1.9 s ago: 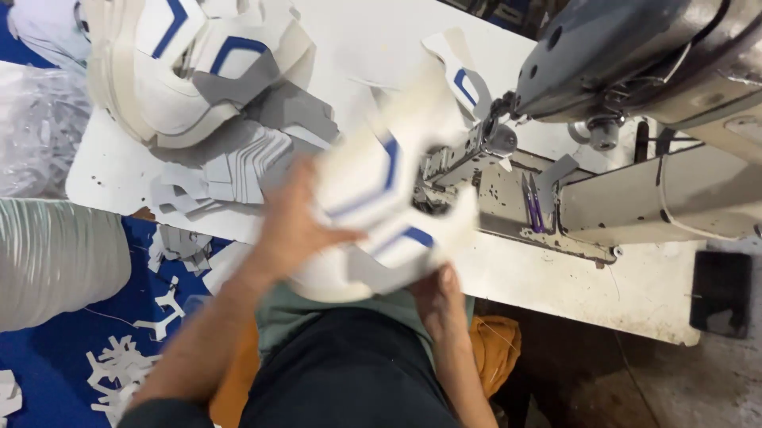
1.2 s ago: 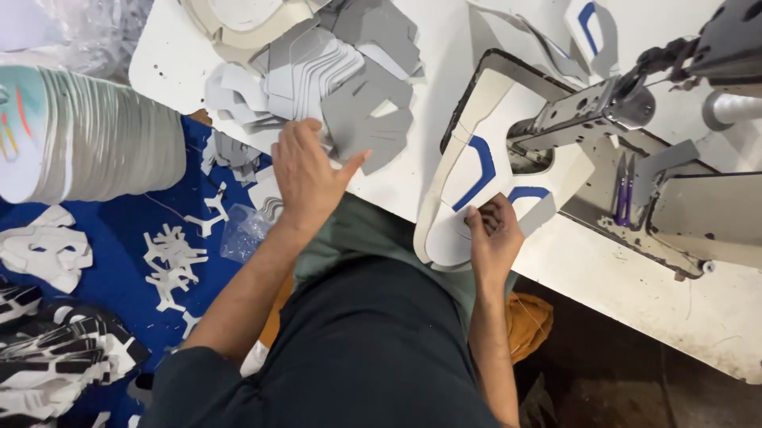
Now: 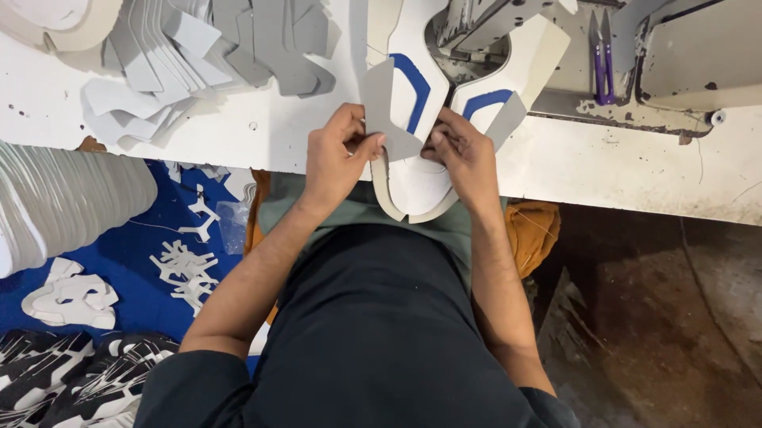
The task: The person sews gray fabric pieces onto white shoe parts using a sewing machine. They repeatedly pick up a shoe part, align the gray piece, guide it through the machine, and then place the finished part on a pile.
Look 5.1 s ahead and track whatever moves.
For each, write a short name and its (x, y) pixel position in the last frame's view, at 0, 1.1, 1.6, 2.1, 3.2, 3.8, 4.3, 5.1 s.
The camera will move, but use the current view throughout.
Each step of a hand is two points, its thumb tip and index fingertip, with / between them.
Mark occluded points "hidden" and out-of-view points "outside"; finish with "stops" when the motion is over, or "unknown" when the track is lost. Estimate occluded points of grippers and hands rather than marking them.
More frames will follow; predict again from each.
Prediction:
white shoe upper with blue stripes: (438, 109) (445, 104) (460, 106) (452, 72) (535, 48) (547, 32) stops
gray fabric piece: (383, 117) (401, 123) (416, 130) (418, 57) (504, 23) outside stops
black-handled scissors: hidden hidden hidden hidden (396, 16) (396, 16) (457, 86) (441, 137)
left hand: (381, 136)/(372, 120) (401, 145)/(387, 130) (415, 106)/(409, 83) outside/(499, 5) outside outside outside outside
right hand: (434, 134)/(431, 110) (429, 166)/(456, 111) (434, 178)/(477, 122) (420, 130)/(460, 92) (536, 89)/(571, 52) (432, 182)/(423, 168) (442, 136)/(459, 109) (489, 108)/(492, 87)

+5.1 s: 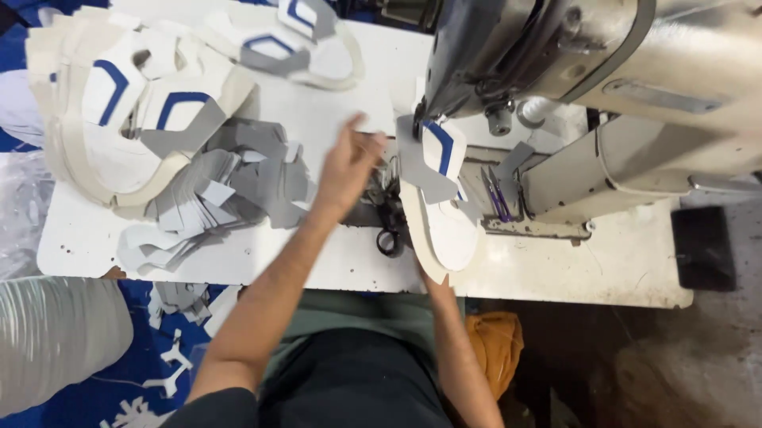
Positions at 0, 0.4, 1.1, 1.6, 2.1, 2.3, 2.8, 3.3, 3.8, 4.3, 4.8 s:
white shoe upper with blue stripes: (441, 184) (451, 189) (424, 178) (416, 174) (412, 162) (405, 164) (390, 145) (418, 149) (411, 141) (406, 139) (401, 125)
gray fabric piece: (417, 164) (403, 163) (408, 163) (407, 153) (409, 146) (407, 143) (405, 115) (399, 104) (379, 109) (367, 118) (364, 119)
left hand: (380, 136)/(359, 111) (421, 177)/(396, 130) (402, 165)/(393, 138) (396, 135)/(395, 118) (406, 142)/(389, 130) (407, 150)/(394, 127) (398, 126)/(394, 110) (394, 123)/(383, 105) (385, 132)/(371, 117) (384, 138)/(377, 113) (382, 138)/(373, 117)
right hand: (419, 230)/(420, 219) (542, 213)/(572, 192) (435, 193)/(437, 196) (430, 178)/(435, 183) (416, 171)/(420, 180) (413, 170)/(412, 178) (424, 180)/(421, 181) (454, 211)/(462, 183) (432, 204)/(443, 178) (444, 196)/(451, 172) (458, 167)/(462, 146)

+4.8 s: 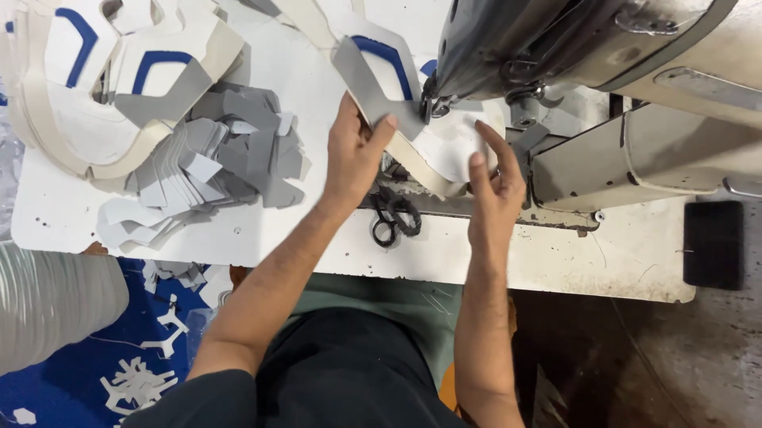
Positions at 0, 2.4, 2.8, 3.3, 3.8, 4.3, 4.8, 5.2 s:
white shoe upper with blue stripes: (417, 107) (377, 96) stops
white shoe upper with blue stripes: (112, 78) (115, 73) (101, 80) (294, 248) (389, 211) (388, 226) (382, 226) (378, 224)
gray fabric piece: (371, 95) (409, 95) (409, 95) hidden hidden hidden hidden hidden
gray fabric piece: hidden hidden hidden hidden hidden (280, 185) (343, 232) (342, 230)
left hand: (392, 118)/(382, 92) (114, 79)/(47, 73) (106, 81)/(7, 58) (301, 224)/(308, 207) (372, 224)/(372, 212) (284, 199)/(266, 193) (351, 247)/(343, 236) (353, 246)/(342, 237)
right hand: (476, 152)/(481, 128) (715, 198)/(742, 188) (526, 223)/(536, 212) (419, 280)/(415, 235) (412, 249)/(438, 214) (387, 239)/(390, 222) (389, 238)/(382, 226) (380, 249)/(378, 227)

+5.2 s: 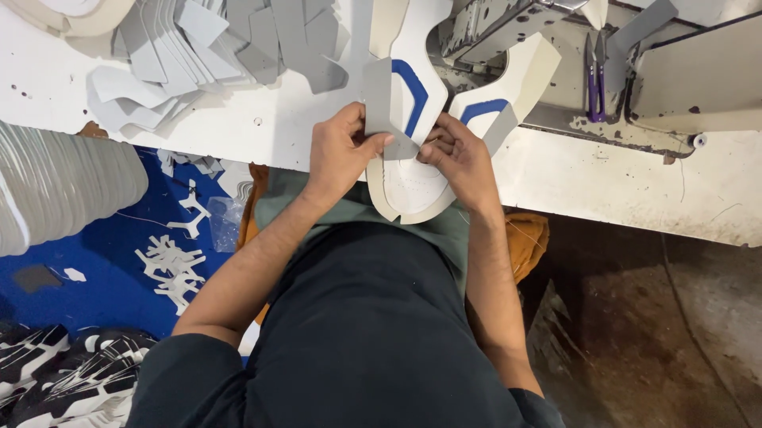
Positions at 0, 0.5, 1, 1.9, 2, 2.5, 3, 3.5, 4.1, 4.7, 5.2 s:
white shoe upper with blue stripes: (436, 114) (444, 112) (443, 107) (472, 128) (477, 132) (456, 60) (496, 51) (542, 49) (555, 30) stops
gray fabric piece: (380, 114) (390, 116) (394, 121) (427, 150) (431, 151) (429, 40) (485, 33) (523, 24) outside stops
black-handled scissors: (416, 34) (416, 34) (416, 34) (416, 34) (416, 34) (416, 34) (416, 34) (416, 34) (416, 34) (453, 111) (482, 44)
left hand: (391, 137)/(379, 124) (363, 109)/(347, 88) (399, 146)/(386, 126) (454, 118)/(433, 106) (478, 124)/(454, 106) outside outside outside outside outside outside
right hand: (424, 146)/(425, 116) (420, 153)/(431, 119) (423, 164)/(441, 116) (438, 188)/(461, 169) (436, 195)/(464, 176) (431, 104)/(467, 72) (499, 95)/(533, 72) (548, 91)/(581, 55) (408, 179)/(403, 156) (450, 152)/(459, 137) (457, 86)/(462, 92)

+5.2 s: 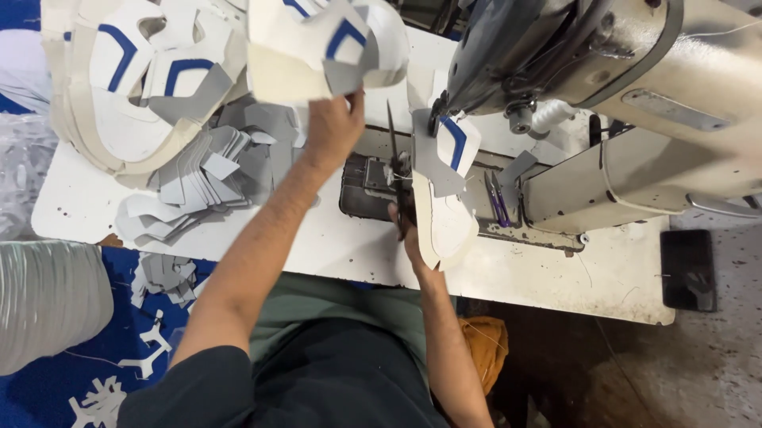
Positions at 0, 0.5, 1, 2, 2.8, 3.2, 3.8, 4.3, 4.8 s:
white shoe upper with blue stripes: (324, 42) (310, 54) stops
white shoe upper with blue stripes: (446, 172) (446, 172) (445, 176) (430, 169) (420, 164) (414, 157) (439, 156) (430, 163) (426, 138)
gray fabric piece: (429, 159) (429, 159) (421, 159) (418, 152) (423, 147) (422, 133) (421, 94) (414, 103) (386, 110)
black-handled scissors: (396, 178) (386, 219) stops
left hand: (363, 88)/(360, 87) (377, 135)/(366, 119) (441, 178)/(416, 127) (414, 143)/(411, 119) (416, 150)/(401, 128) (419, 133)/(412, 118) (415, 109)/(407, 91) (411, 113)/(408, 98) (404, 140)/(386, 122)
right hand: (396, 210)/(402, 214) (447, 237)/(454, 221) (470, 194)/(457, 183) (446, 178)/(446, 178) (425, 173)/(424, 181) (425, 159)/(419, 173) (436, 220)/(454, 190) (431, 223)/(445, 196) (434, 195)/(450, 170)

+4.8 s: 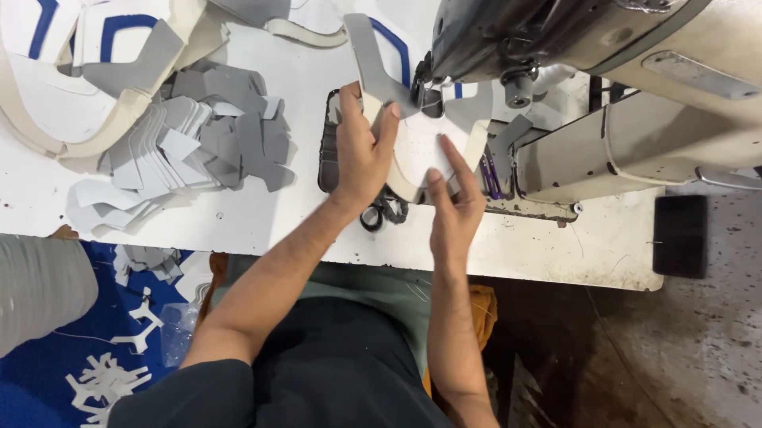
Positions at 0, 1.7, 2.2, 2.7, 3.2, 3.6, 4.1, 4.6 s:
white shoe upper with blue stripes: (423, 107) (376, 42) (369, 8) (388, 76) stops
white shoe upper with blue stripes: (77, 53) (77, 53) (77, 53) (77, 53) (158, 102) (395, 200) (401, 205) (393, 203)
gray fabric piece: (375, 74) (371, 57) (363, 26) (365, 99) stops
left hand: (397, 107)/(376, 86) (387, 79)/(376, 71) (379, 52)/(365, 36) (137, 19)/(53, 2) (146, 82)/(82, 34) (363, 224)/(364, 199) (235, 181)/(192, 164) (213, 139)/(162, 132)

